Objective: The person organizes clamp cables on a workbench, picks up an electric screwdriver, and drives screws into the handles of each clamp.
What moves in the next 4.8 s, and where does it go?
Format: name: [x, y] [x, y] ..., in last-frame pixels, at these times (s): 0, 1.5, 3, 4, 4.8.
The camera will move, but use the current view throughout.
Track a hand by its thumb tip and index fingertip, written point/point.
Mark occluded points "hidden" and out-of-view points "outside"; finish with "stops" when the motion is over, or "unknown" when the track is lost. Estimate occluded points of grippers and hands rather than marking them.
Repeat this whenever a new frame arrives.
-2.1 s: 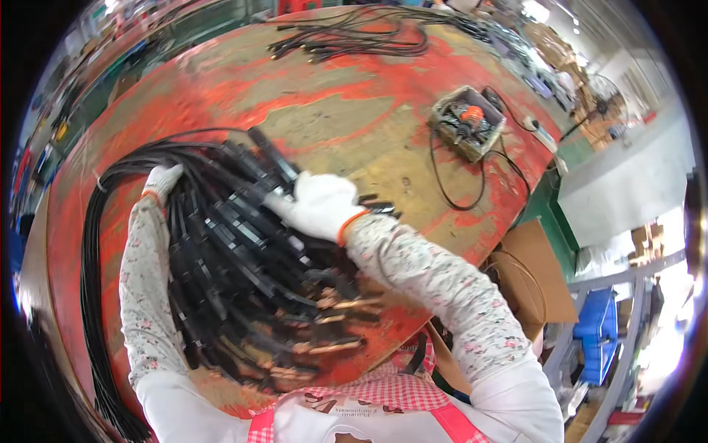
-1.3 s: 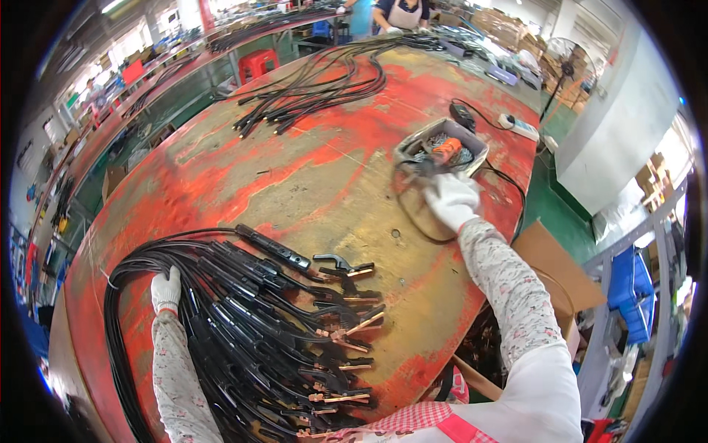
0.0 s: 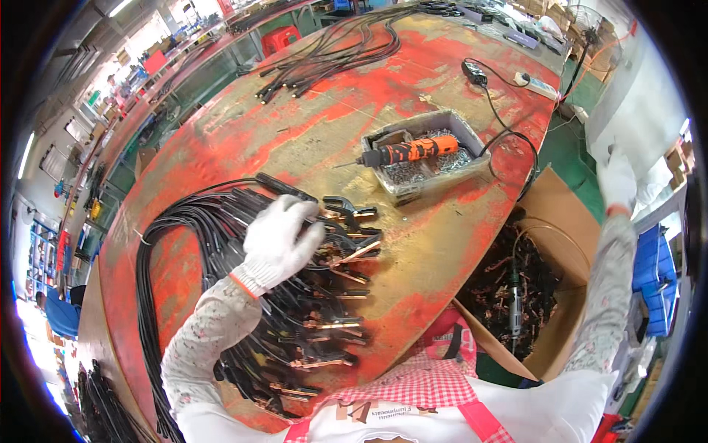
orange electric screwdriver: [415, 151] [432, 216] [356, 268] [356, 268] [426, 206]
black clamp with cable: hidden hidden [223, 310] [234, 325] [259, 284]
left hand: [320, 227]/[317, 209] [300, 347]/[288, 335] [262, 339]/[301, 339] [225, 329]/[270, 324] [296, 332]/[296, 323]
right hand: [600, 148]/[606, 141] [455, 217]/[442, 215] [138, 223]/[148, 247] [175, 266]/[184, 284] [417, 220]/[439, 186]

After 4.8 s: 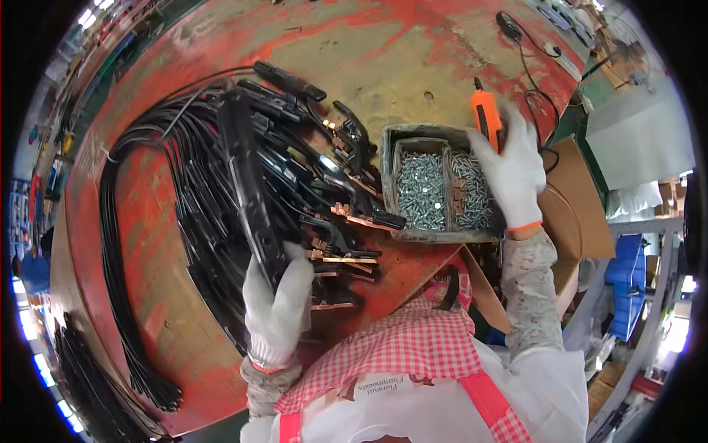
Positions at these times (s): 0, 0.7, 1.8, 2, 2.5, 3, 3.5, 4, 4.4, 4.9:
orange electric screwdriver: [488, 124] [526, 114] [535, 152] [526, 153] [537, 158] [533, 163] [538, 164] [537, 166] [550, 171] [527, 160]
black clamp with cable: [252, 194] [317, 152] [338, 146] stops
left hand: [299, 260]/[297, 248] [360, 201]/[354, 211] [393, 203]/[384, 209] [390, 205]/[381, 212] [389, 201]/[383, 211] [387, 204]/[385, 213] [391, 203]/[384, 210] [386, 201]/[385, 213] [390, 202]/[384, 212] [391, 205]/[388, 213]
right hand: [454, 141]/[481, 112] [520, 93]/[514, 82] [627, 155]/[559, 79] [621, 169]/[548, 82] [624, 186]/[563, 67] [640, 220]/[572, 82] [634, 228]/[573, 88] [637, 228]/[560, 104] [643, 231]/[577, 96] [627, 250]/[547, 104]

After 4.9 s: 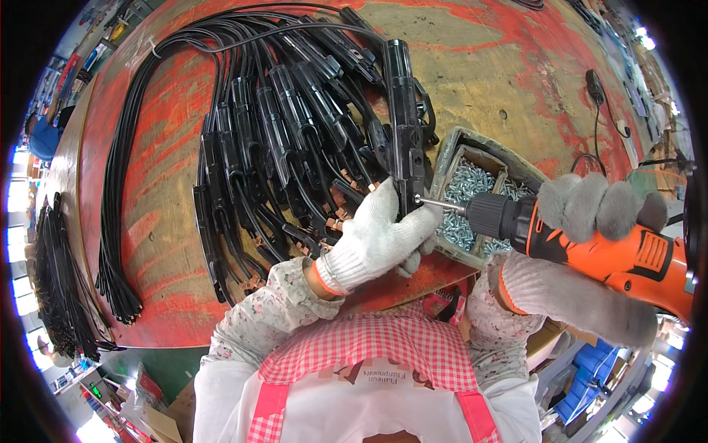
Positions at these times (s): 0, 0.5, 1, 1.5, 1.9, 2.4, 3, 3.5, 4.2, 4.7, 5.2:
orange electric screwdriver: [586, 238] [590, 228] [625, 260] [602, 245] [608, 261] [574, 223] [578, 233] [568, 236] [576, 163] [519, 174] [544, 204]
black clamp with cable: [405, 131] [409, 134] [373, 120] [345, 99] [381, 134] [381, 137] [385, 135] [384, 139] [377, 136] [159, 276] [163, 293]
left hand: [437, 213]/[428, 217] [431, 211]/[421, 212] [350, 176]/[369, 206] [313, 124]/[344, 114] [396, 200]/[382, 180] [412, 203]/[389, 172] [415, 197]/[390, 170] [416, 197]/[389, 169] [400, 201]/[382, 179] [169, 287]/[156, 291] [192, 257]/[205, 240]
right hand: [632, 372]/[648, 220] [619, 326]/[598, 214] [656, 288]/[646, 224] [606, 248]/[602, 210] [624, 270]/[615, 219] [652, 329]/[671, 167] [637, 358]/[662, 203] [630, 368]/[643, 173] [662, 178]/[589, 98] [546, 122]/[519, 108] [565, 162]/[557, 113]

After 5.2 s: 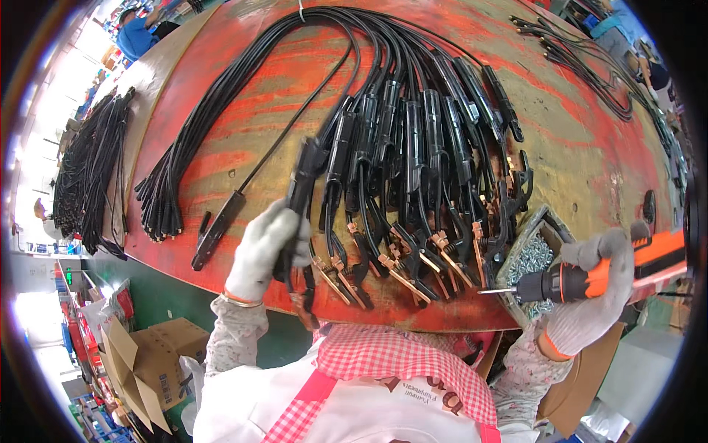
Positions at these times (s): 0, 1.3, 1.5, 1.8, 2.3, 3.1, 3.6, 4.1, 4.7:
orange electric screwdriver: [597, 274] [548, 106] [556, 111] [542, 132] [557, 147] [559, 146] [640, 253] [616, 292] [614, 307]
black clamp with cable: [297, 205] [468, 169] [460, 173] [461, 198] [476, 201] [473, 198] [471, 183] [515, 197] [512, 197]
left hand: [288, 211]/[297, 203] [381, 237]/[456, 239] [382, 226]/[451, 230] [396, 192]/[468, 227] [422, 202]/[481, 239] [419, 195]/[466, 246] [455, 264]/[449, 247] [512, 260]/[497, 258] [507, 267]/[495, 257]
right hand: [620, 246]/[621, 216] [482, 165]/[478, 93] [469, 184]/[479, 108] [471, 195]/[482, 123] [503, 175]/[508, 133] [511, 152]/[513, 129] [647, 253]/[671, 216] [623, 281]/[633, 257] [649, 329]/[651, 282]

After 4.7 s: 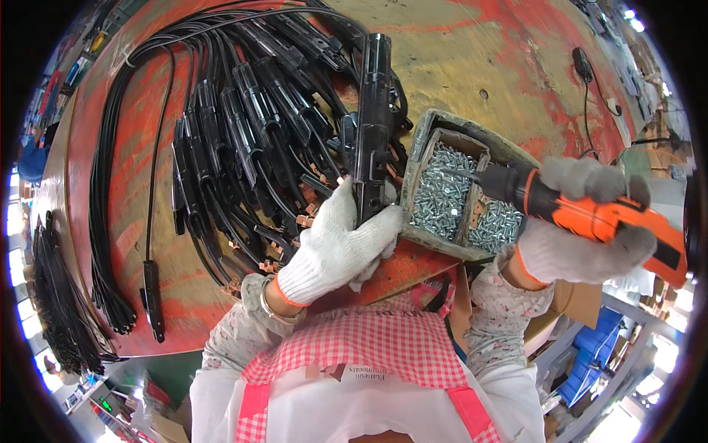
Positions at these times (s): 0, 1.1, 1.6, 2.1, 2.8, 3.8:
orange electric screwdriver: [581, 213] [572, 249] [566, 218] [611, 236] [594, 213] [590, 259]
black clamp with cable: [372, 127] [365, 128] [368, 131] [404, 127] [459, 113] [366, 130]
left hand: [399, 214]/[386, 206] [402, 205]/[389, 197] [398, 209]/[384, 206] [353, 167]/[370, 198] [330, 165]/[330, 142] [415, 200]/[380, 151]
right hand: [645, 237]/[627, 162] [634, 359]/[668, 208] [650, 288]/[642, 155] [653, 305]/[639, 214] [597, 206]/[604, 183] [642, 383]/[671, 251]

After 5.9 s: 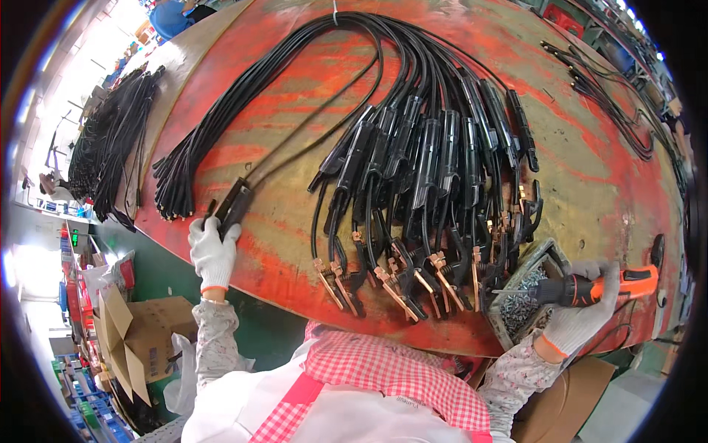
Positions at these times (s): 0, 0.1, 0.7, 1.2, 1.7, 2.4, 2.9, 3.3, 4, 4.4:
orange electric screwdriver: [603, 288] [609, 295] [625, 328] [502, 161] [538, 91] [574, 136] [566, 161] [603, 187] [606, 353] [605, 345]
black clamp with cable: [342, 146] [342, 146] [315, 172] [409, 200] [468, 173] [494, 190] [472, 207] [495, 217] [527, 247] [525, 247]
left hand: [237, 227]/[220, 220] [232, 221]/[216, 216] [318, 190]/[315, 199] [399, 283]/[377, 208] [398, 252]/[422, 301] [412, 222]/[451, 246] [425, 187]/[478, 246] [456, 291]/[450, 265] [495, 302]/[484, 303] [498, 304]/[487, 305]
right hand: [608, 271]/[598, 264] [615, 280]/[606, 270] [626, 309]/[629, 293] [448, 220]/[473, 163] [492, 149]/[484, 97] [525, 162]/[510, 107] [505, 190]/[498, 132] [543, 191]/[570, 172] [609, 333]/[624, 318] [609, 325]/[622, 313]

